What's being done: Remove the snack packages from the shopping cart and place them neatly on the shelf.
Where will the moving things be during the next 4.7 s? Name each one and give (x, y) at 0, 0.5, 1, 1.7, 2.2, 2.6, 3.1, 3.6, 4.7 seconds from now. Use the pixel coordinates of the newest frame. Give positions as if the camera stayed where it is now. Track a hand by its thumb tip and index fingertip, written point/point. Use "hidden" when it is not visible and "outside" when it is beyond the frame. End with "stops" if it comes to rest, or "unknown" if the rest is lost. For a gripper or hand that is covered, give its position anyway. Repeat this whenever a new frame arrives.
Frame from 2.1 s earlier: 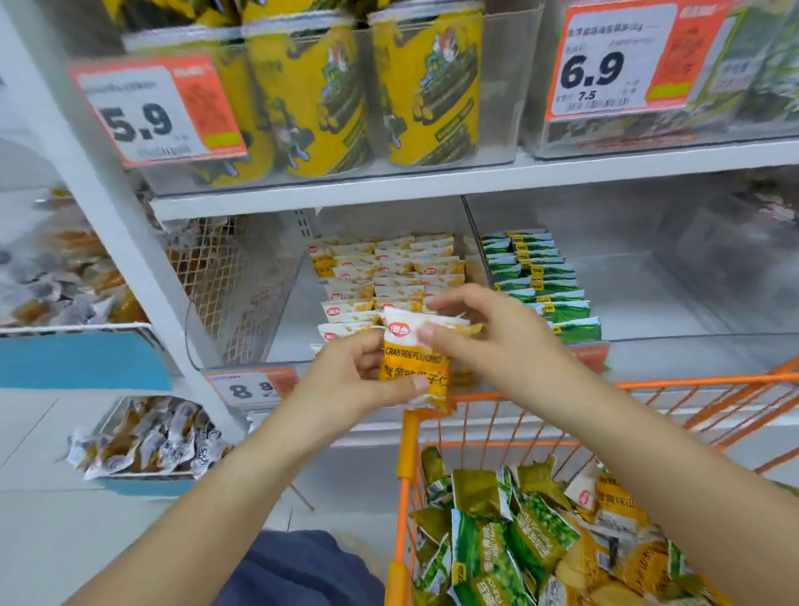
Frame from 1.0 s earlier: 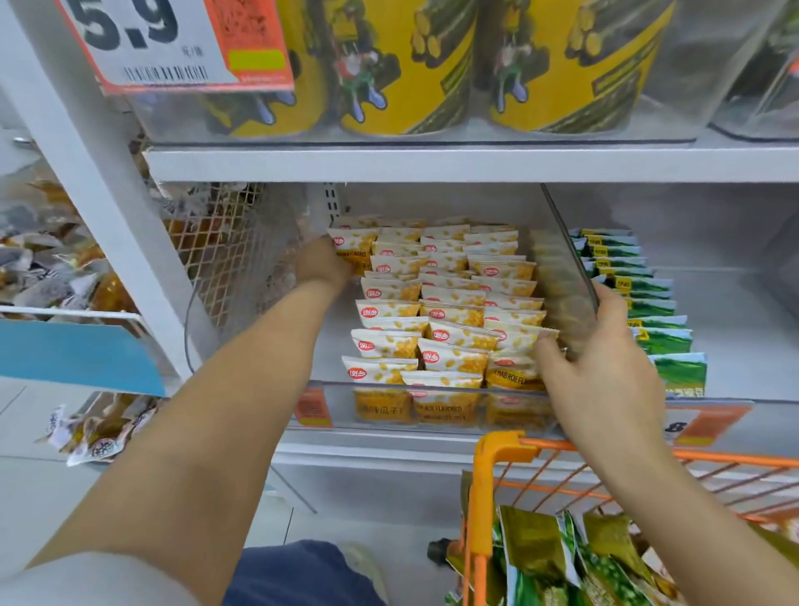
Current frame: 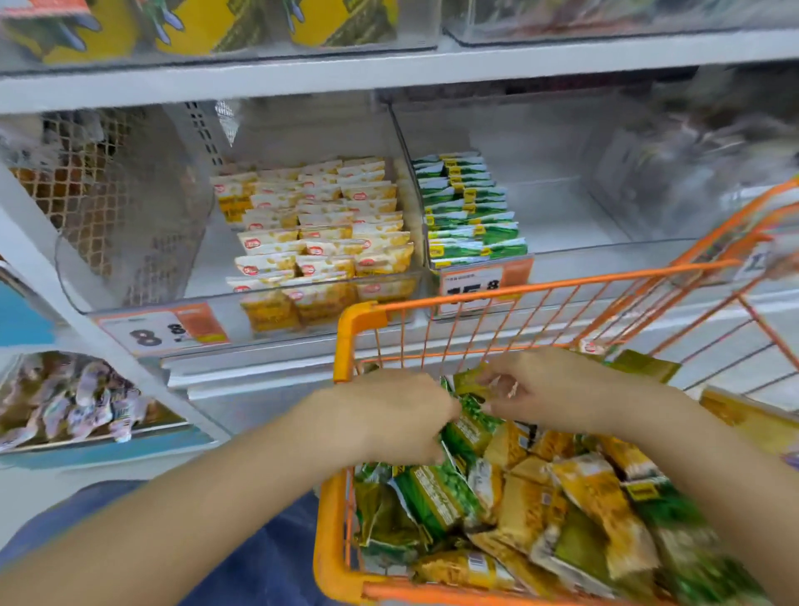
green pea snack packet: (466, 425) (480, 384) (578, 195) (516, 263) (499, 249) (505, 245) stops
yellow and white snack packet: (624, 456) (624, 456) (624, 456) (624, 456) (624, 456) (624, 456) (631, 443) (582, 400) (198, 212)
left hand: (448, 448)/(451, 414) (498, 389)/(477, 383) (506, 216)/(501, 203) (446, 222)/(452, 222) (448, 223)/(452, 226) (452, 228)/(453, 222) (535, 347)/(530, 361) (562, 338)/(560, 342) (213, 209)/(193, 201)
right hand: (476, 401)/(472, 380) (505, 276)/(503, 304) (575, 201)/(581, 193) (531, 265)/(507, 251) (494, 255)/(503, 225) (516, 219)/(525, 198) (618, 415)/(596, 377) (601, 356)/(596, 363) (403, 216)/(429, 187)

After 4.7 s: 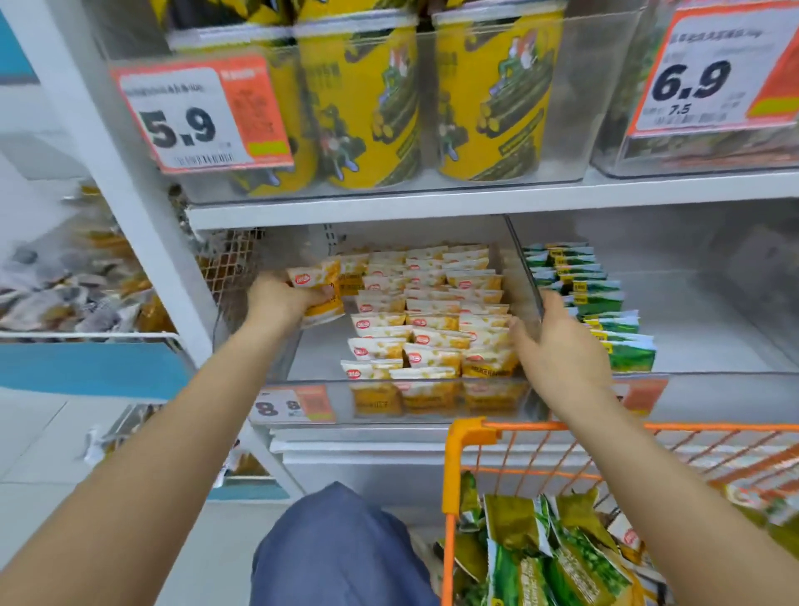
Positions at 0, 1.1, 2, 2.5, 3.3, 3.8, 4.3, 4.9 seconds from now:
yellow and white snack packet: (318, 291) (344, 285) stops
green pea snack packet: (587, 568) (587, 568) (579, 581) (632, 387) (642, 368) (650, 387) stops
green pea snack packet: (703, 508) (703, 508) (703, 508) (703, 508) (703, 508) (703, 508) (675, 497) (752, 498)
left hand: (332, 291)/(316, 282) (338, 297)/(336, 296) (591, 482)/(598, 481) (648, 425)/(638, 406) (615, 356)/(617, 360) (681, 345)/(663, 346) (682, 487)/(682, 480) (751, 518)/(736, 482)
right hand: (515, 315)/(542, 287) (523, 314)/(536, 296) (589, 584)/(633, 596) (662, 413)/(662, 420) (749, 384)/(731, 365) (736, 441)/(755, 449) (708, 489)/(685, 467) (745, 423)/(753, 449)

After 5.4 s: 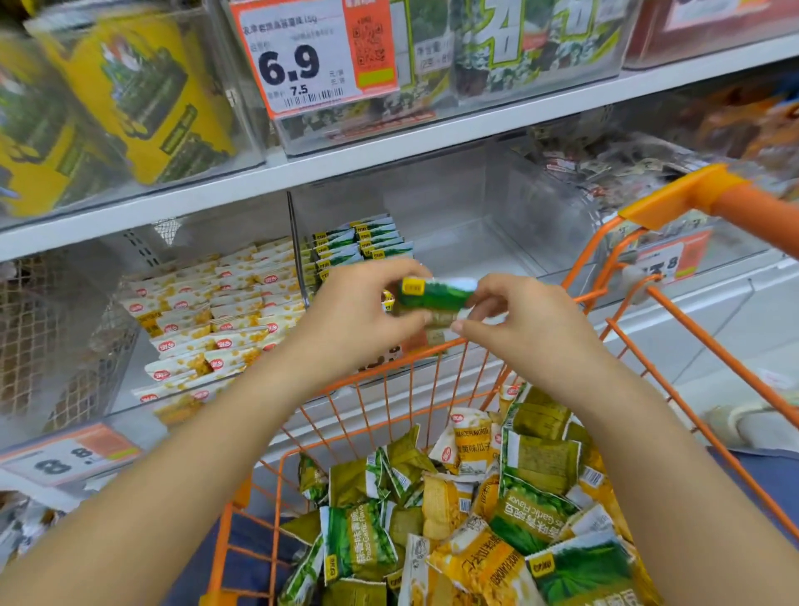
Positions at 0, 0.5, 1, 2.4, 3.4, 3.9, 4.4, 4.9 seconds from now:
green pea snack packet: (431, 302) (427, 306) (428, 309) (408, 310) stops
green pea snack packet: (543, 460) (543, 460) (543, 460) (517, 451) (426, 358) (418, 373) (454, 232) (413, 247)
left hand: (436, 316)/(434, 288) (416, 310)/(400, 302) (395, 308)/(398, 297) (447, 411)/(453, 406) (375, 339)/(388, 314) (403, 362)/(399, 339) (339, 276)/(319, 241) (327, 267)/(333, 251)
right hand: (449, 320)/(464, 316) (475, 312)/(481, 294) (475, 312)/(481, 297) (480, 430)/(483, 422) (419, 353)/(416, 338) (407, 377)/(414, 361) (445, 226)/(452, 239) (401, 236)/(412, 247)

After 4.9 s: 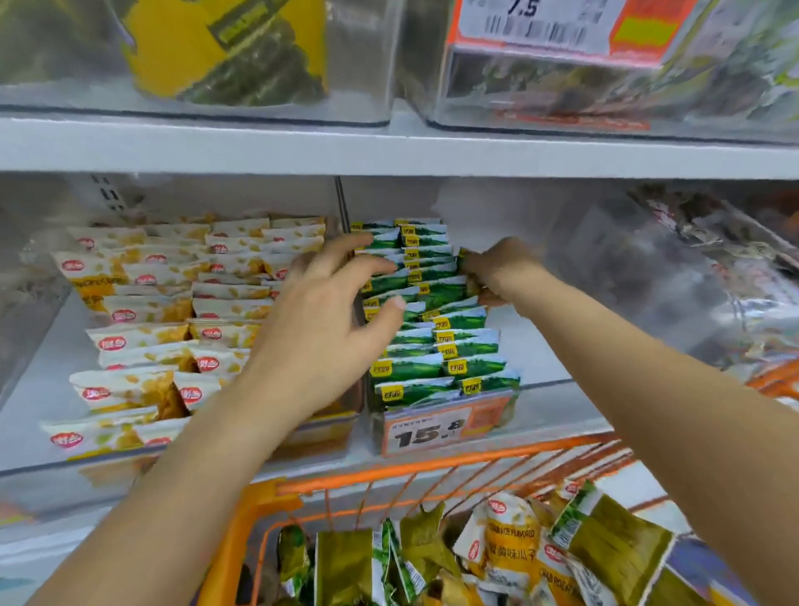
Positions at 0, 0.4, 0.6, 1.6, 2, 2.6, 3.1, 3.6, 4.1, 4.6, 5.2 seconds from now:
green pea snack packet: (471, 272) (470, 252) (468, 244) (473, 247) (473, 247) (473, 247) (473, 247) hidden hidden hidden hidden
green pea snack packet: (612, 544) (612, 544) (612, 544) (612, 544) (571, 521) (558, 584) (576, 301) (474, 247) stops
green pea snack packet: (651, 603) (651, 603) (651, 603) (651, 603) (651, 603) (651, 603) (651, 603) (651, 603) (651, 603) (651, 603) outside
left hand: (403, 299)/(398, 267) (386, 299)/(396, 271) (385, 297)/(398, 272) (542, 530)/(545, 517) (518, 580)/(512, 555) (580, 581)/(589, 554) (449, 323)/(416, 284) (403, 318)/(414, 306) (405, 314)/(418, 306) (544, 480)/(535, 441) (536, 585)/(537, 527)
right hand: (461, 255)/(472, 274) (476, 251)/(472, 258) (466, 264)/(474, 260) (533, 371)/(550, 410) (577, 587)/(583, 509) (577, 545)/(569, 551) (578, 317)/(602, 312) (476, 249)/(494, 224) (471, 256)/(480, 248) (578, 333)/(598, 367) (617, 565)/(615, 573)

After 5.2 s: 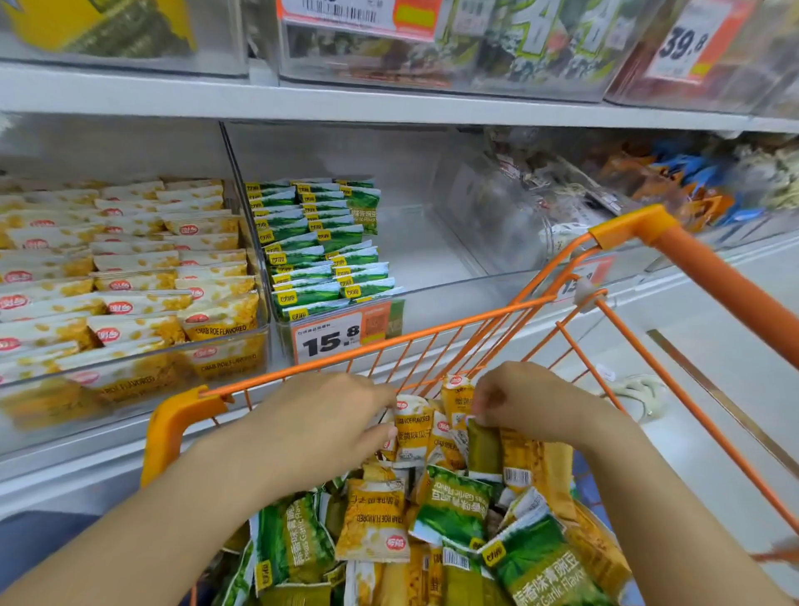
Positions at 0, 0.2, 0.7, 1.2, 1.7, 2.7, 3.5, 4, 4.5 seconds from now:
green pea snack packet: (484, 447) (423, 427) (410, 338) (423, 221) (376, 215) (367, 213) stops
yellow and white snack packet: hidden hidden hidden hidden hidden hidden (447, 454) (419, 380) (384, 335)
left hand: (409, 416)/(415, 389) (442, 386)/(442, 386) (436, 360)/(414, 323) (341, 293)/(327, 258) (308, 274)/(306, 260) (310, 275)/(305, 250) (400, 399)/(399, 388) (411, 363)/(397, 356) (411, 344)/(383, 326)
right hand: (478, 413)/(475, 416) (433, 389)/(434, 399) (452, 316)/(435, 313) (420, 228)/(428, 218) (372, 220)/(381, 200) (384, 206)/(397, 178) (452, 492)/(453, 409) (417, 377)/(385, 360) (408, 328)/(388, 334)

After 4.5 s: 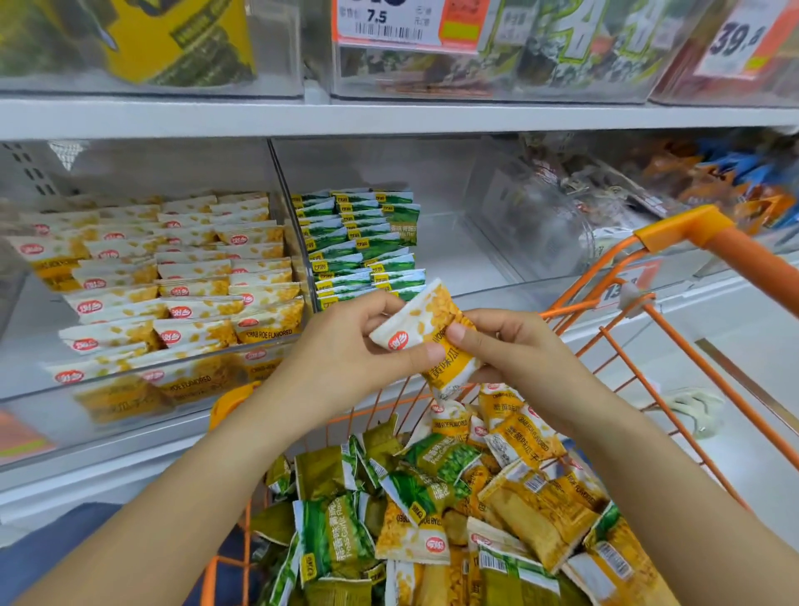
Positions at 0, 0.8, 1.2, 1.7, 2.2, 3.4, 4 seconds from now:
yellow and white snack packet: (427, 337) outside (59, 266) (66, 269) (48, 273) stops
green pea snack packet: (443, 460) (443, 460) (443, 460) (443, 460) (443, 460) (415, 352) (412, 328)
left hand: (454, 346)/(425, 329) outside (32, 264)/(12, 270) (81, 280)/(57, 269) (267, 296)/(287, 296) (422, 377)/(413, 338) (401, 332)/(386, 300)
right hand: (449, 332)/(429, 337) (266, 261)/(295, 204) (293, 249)/(297, 200) (292, 252)/(296, 202) (354, 333)/(356, 346) (453, 330)/(427, 290) (424, 331)/(414, 312)

